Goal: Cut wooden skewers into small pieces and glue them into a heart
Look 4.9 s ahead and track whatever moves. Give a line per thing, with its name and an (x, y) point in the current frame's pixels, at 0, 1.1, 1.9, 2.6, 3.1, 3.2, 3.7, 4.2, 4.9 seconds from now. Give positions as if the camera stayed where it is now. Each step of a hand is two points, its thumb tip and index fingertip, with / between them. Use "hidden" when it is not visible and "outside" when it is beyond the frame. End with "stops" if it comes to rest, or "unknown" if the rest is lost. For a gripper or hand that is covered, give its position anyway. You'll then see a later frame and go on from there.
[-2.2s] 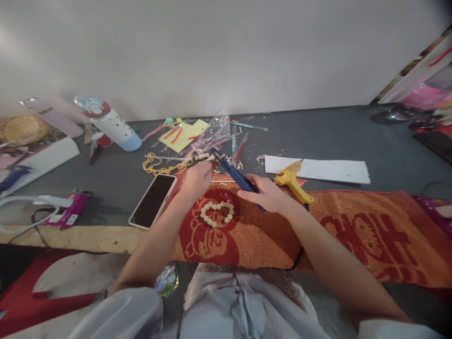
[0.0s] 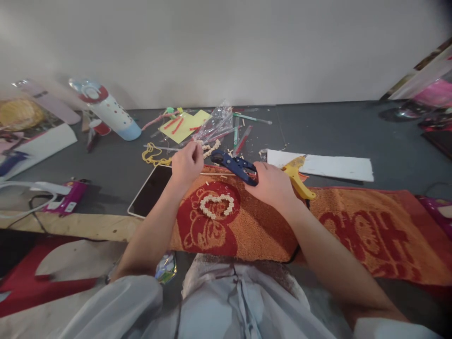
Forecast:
blue cutting pliers: (237, 167) (242, 160) stops
wooden skewer: hidden (168, 178) (177, 183) (185, 187) (188, 189) (192, 188) (195, 207) stops
left hand: (200, 148)/(197, 157) (207, 181)/(204, 181) (209, 176)/(207, 169) (208, 168)/(201, 177) (205, 163)/(199, 171) (204, 162)/(197, 171) (204, 181)/(195, 188) (208, 178)/(197, 184) (208, 169)/(215, 167)

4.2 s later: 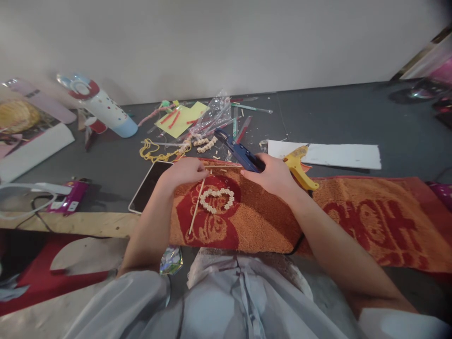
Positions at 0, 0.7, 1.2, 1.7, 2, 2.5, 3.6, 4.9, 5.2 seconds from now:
left hand: (207, 173)/(196, 179) (207, 164)/(214, 161) (211, 161)/(214, 159) (209, 169)/(209, 167) (207, 173)/(207, 170) (208, 175)/(208, 173) (203, 178)/(195, 183) stops

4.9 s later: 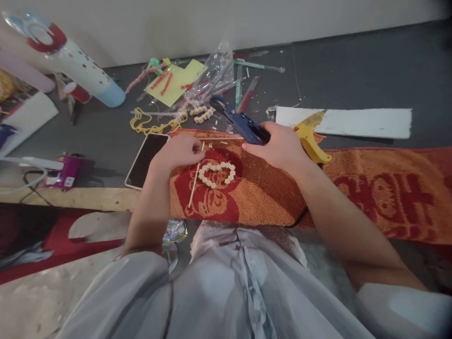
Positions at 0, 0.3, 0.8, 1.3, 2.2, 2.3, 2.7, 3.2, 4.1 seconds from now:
blue cutting pliers: (243, 124) (243, 125) (241, 127) (241, 129) (240, 129) (240, 130) (239, 131) stops

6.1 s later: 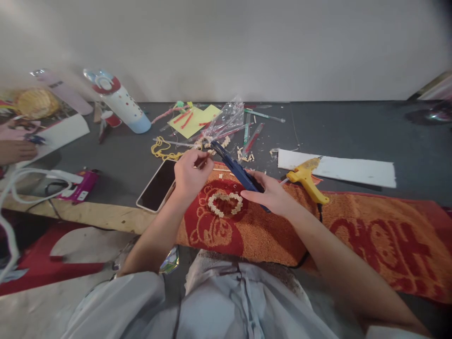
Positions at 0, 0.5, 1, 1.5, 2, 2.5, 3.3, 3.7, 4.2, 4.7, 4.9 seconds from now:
blue cutting pliers: (238, 171) (234, 176) (233, 175) (233, 175) (234, 175) (236, 170) (237, 170) (239, 166) (234, 161) stops
wooden skewer: (184, 173) (183, 174) (182, 173) (183, 173) (182, 174) (186, 174) (188, 172) (192, 167) (189, 158) (189, 159) (189, 162)
left hand: (206, 159)/(207, 161) (207, 162)/(206, 165) (206, 163)/(207, 165) (208, 165)/(207, 167) (209, 165)/(204, 161) (212, 158)/(215, 161) (214, 160)/(215, 166) (215, 158)/(215, 157) (246, 175)/(245, 165) (244, 179)/(245, 167) (244, 178)/(244, 168)
right hand: (239, 192)/(237, 176) (234, 195)/(235, 181) (234, 196)/(235, 184) (234, 195)/(235, 186) (236, 194)/(237, 191) (238, 187)/(238, 186) (240, 187)/(240, 187) (239, 183)/(239, 180) (235, 186)/(233, 178) (233, 190)/(231, 175) (233, 190)/(231, 173)

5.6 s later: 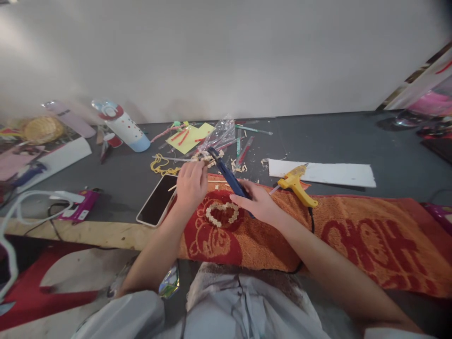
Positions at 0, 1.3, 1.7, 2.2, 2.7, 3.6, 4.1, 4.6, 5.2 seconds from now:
wooden skewer: (188, 176) (189, 182) (189, 183) (190, 183) (190, 183) (196, 168) (188, 177) (188, 179) (202, 168)
left hand: (206, 170)/(208, 165) (204, 174)/(212, 172) (206, 172)/(212, 167) (204, 176)/(213, 172) (204, 176)/(211, 182) (230, 184)/(223, 191) (234, 185)/(236, 179) (234, 185)/(236, 182) (210, 174)/(212, 169)

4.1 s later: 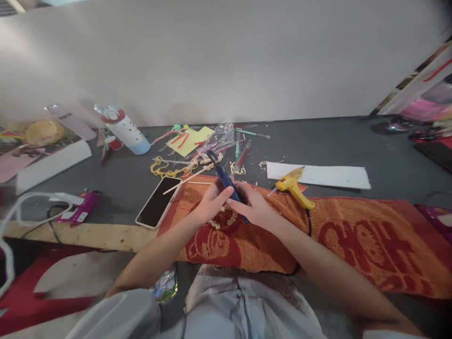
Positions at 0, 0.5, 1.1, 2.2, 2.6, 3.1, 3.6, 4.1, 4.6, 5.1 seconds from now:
blue cutting pliers: (225, 179) (225, 179) (235, 174) (233, 179) stops
wooden skewer: (188, 179) (187, 181) (202, 170) (193, 181) stops
left hand: (232, 187)/(234, 181) (232, 187)/(234, 184) (209, 176)/(212, 172) (202, 179)/(213, 177) (207, 177)/(216, 176) (205, 178)/(212, 185) (203, 181)/(208, 186) (206, 177)/(209, 181) (207, 176)/(208, 189) (210, 175)/(211, 189)
right hand: (226, 201)/(224, 187) (226, 201)/(225, 193) (233, 192)/(235, 188) (235, 200)/(238, 190) (237, 199)/(239, 190) (236, 199)/(239, 192) (235, 199)/(238, 194) (233, 199)/(235, 195) (233, 202)/(235, 194) (236, 202)/(239, 191)

